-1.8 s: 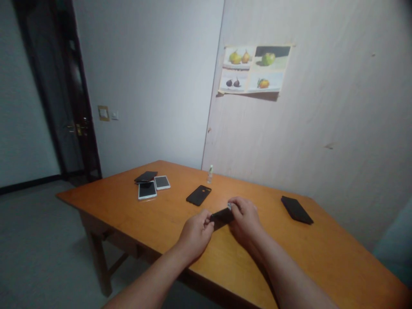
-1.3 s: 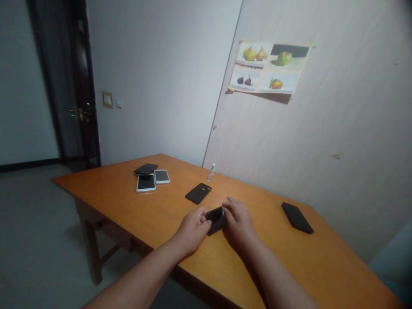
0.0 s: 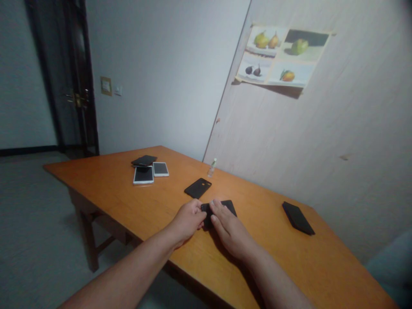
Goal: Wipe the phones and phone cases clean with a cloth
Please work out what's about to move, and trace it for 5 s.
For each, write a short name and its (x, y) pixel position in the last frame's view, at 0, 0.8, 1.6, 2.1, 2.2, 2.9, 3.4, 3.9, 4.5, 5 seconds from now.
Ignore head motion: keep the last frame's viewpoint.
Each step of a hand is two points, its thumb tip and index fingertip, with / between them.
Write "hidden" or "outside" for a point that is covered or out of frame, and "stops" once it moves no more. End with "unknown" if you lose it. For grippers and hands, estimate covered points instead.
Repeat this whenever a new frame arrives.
small white cleaning cloth: hidden hidden hidden hidden hidden hidden hidden (222, 211) (227, 211) (232, 214)
left hand: (208, 214)/(205, 212) (210, 213)/(207, 211) (210, 213)/(206, 211) (210, 212)/(205, 210) (210, 212)/(205, 211) (217, 222)/(210, 206) (211, 227)/(204, 212) (212, 230)/(203, 213) (209, 231)/(203, 221) (207, 230)/(206, 214)
right hand: (214, 219)/(211, 205) (209, 221)/(204, 205) (216, 218)/(215, 202) (213, 222)/(211, 205) (215, 219)/(211, 205) (220, 215)/(217, 206) (220, 215)/(216, 208) (228, 212)/(222, 205) (229, 215)/(225, 210) (232, 216)/(228, 213)

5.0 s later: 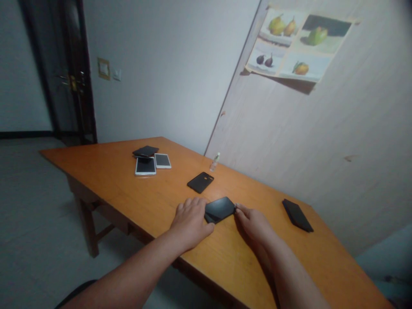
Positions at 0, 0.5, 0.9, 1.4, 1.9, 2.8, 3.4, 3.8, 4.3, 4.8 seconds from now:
small white cleaning cloth: (235, 209) (226, 208) (226, 208) (223, 207) (213, 208) (215, 215) (214, 208) (222, 214) (227, 211) (230, 203)
left hand: (211, 224)/(209, 208) (211, 224)/(208, 206) (211, 225)/(208, 204) (212, 224)/(208, 201) (211, 223)/(207, 199) (212, 224)/(206, 196) (212, 224)/(207, 197) stops
right hand: (235, 210)/(230, 207) (225, 215)/(220, 211) (223, 214)/(219, 211) (221, 215)/(216, 210) (213, 219)/(206, 211) (216, 223)/(207, 219) (213, 218)/(205, 213) (221, 221)/(214, 218) (222, 221)/(218, 215) (225, 209)/(225, 204)

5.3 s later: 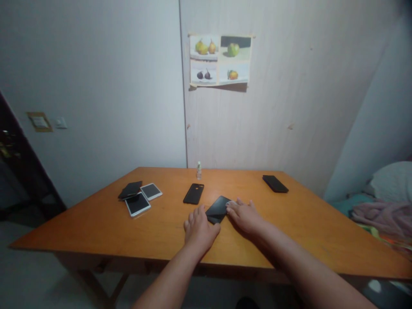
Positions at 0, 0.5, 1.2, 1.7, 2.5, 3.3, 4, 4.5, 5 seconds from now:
small white cleaning cloth: (229, 206) (224, 202) (215, 214) (216, 210) (216, 209) (216, 210) (226, 203) stops
right hand: (227, 211)/(225, 208) (222, 210)/(221, 205) (218, 220)/(212, 215) (218, 218)/(213, 214) (218, 218)/(213, 214) (219, 218)/(214, 213) (225, 208)/(223, 203) stops

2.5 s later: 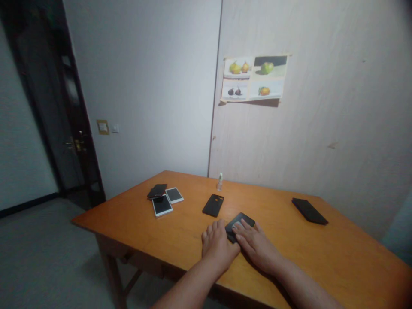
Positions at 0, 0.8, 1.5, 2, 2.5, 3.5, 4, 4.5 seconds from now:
small white cleaning cloth: (236, 226) (236, 227) (247, 221) (247, 223) (245, 222) stops
right hand: (239, 236)/(233, 230) (240, 236)/(234, 230) (246, 226)/(244, 221) (246, 229)/(242, 224) (245, 229)/(243, 223) (244, 230)/(241, 223) stops

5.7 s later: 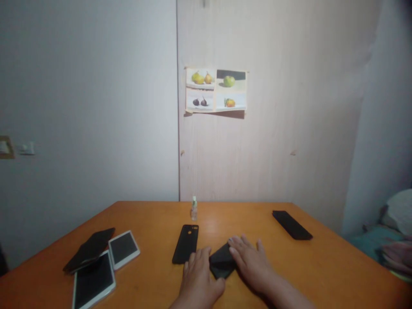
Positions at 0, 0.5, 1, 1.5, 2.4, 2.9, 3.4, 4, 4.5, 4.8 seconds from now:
black smartphone: (223, 260) (225, 259) (227, 262) (232, 266) (230, 268) (231, 265) (233, 264) (234, 263) (234, 264) (238, 263)
small white cleaning cloth: (230, 242) (233, 239) (236, 241) (231, 247) (237, 245) (232, 249) (228, 252) (234, 254) (249, 252) (233, 269)
left hand: (217, 280)/(212, 253) (221, 281)/(209, 248) (223, 282)/(212, 248) (229, 293)/(217, 252) (229, 292)/(214, 250) (226, 290)/(214, 251) (225, 288)/(216, 254) (227, 289)/(221, 267) stops
right hand: (230, 251)/(226, 243) (231, 249)/(229, 241) (233, 250)/(232, 241) (228, 260)/(223, 250) (234, 257)/(232, 246) (228, 267)/(225, 252) (226, 275)/(221, 255) (231, 274)/(226, 258) (242, 272)/(240, 262) (233, 302)/(227, 280)

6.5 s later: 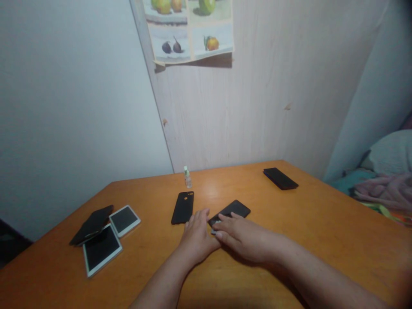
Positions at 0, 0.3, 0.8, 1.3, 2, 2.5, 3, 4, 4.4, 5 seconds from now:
small white cleaning cloth: (216, 226) (213, 220) (212, 220) (228, 208) (218, 211) (225, 209) (232, 211) (223, 209) (216, 216) (224, 209)
left hand: (218, 238)/(210, 212) (218, 236)/(210, 212) (219, 237)/(211, 213) (220, 239)/(213, 216) (219, 239)/(214, 218) (220, 240)/(214, 221) (220, 241)/(215, 222) (221, 239)/(216, 221) (220, 238)/(213, 217) (220, 238)/(208, 209)
right hand: (218, 236)/(209, 232) (212, 234)/(205, 220) (213, 234)/(205, 220) (224, 219)/(221, 212) (219, 223)/(213, 213) (230, 221)/(220, 213) (237, 207)/(233, 208) (225, 219)/(220, 211) (222, 223)/(216, 214) (225, 217)/(221, 209)

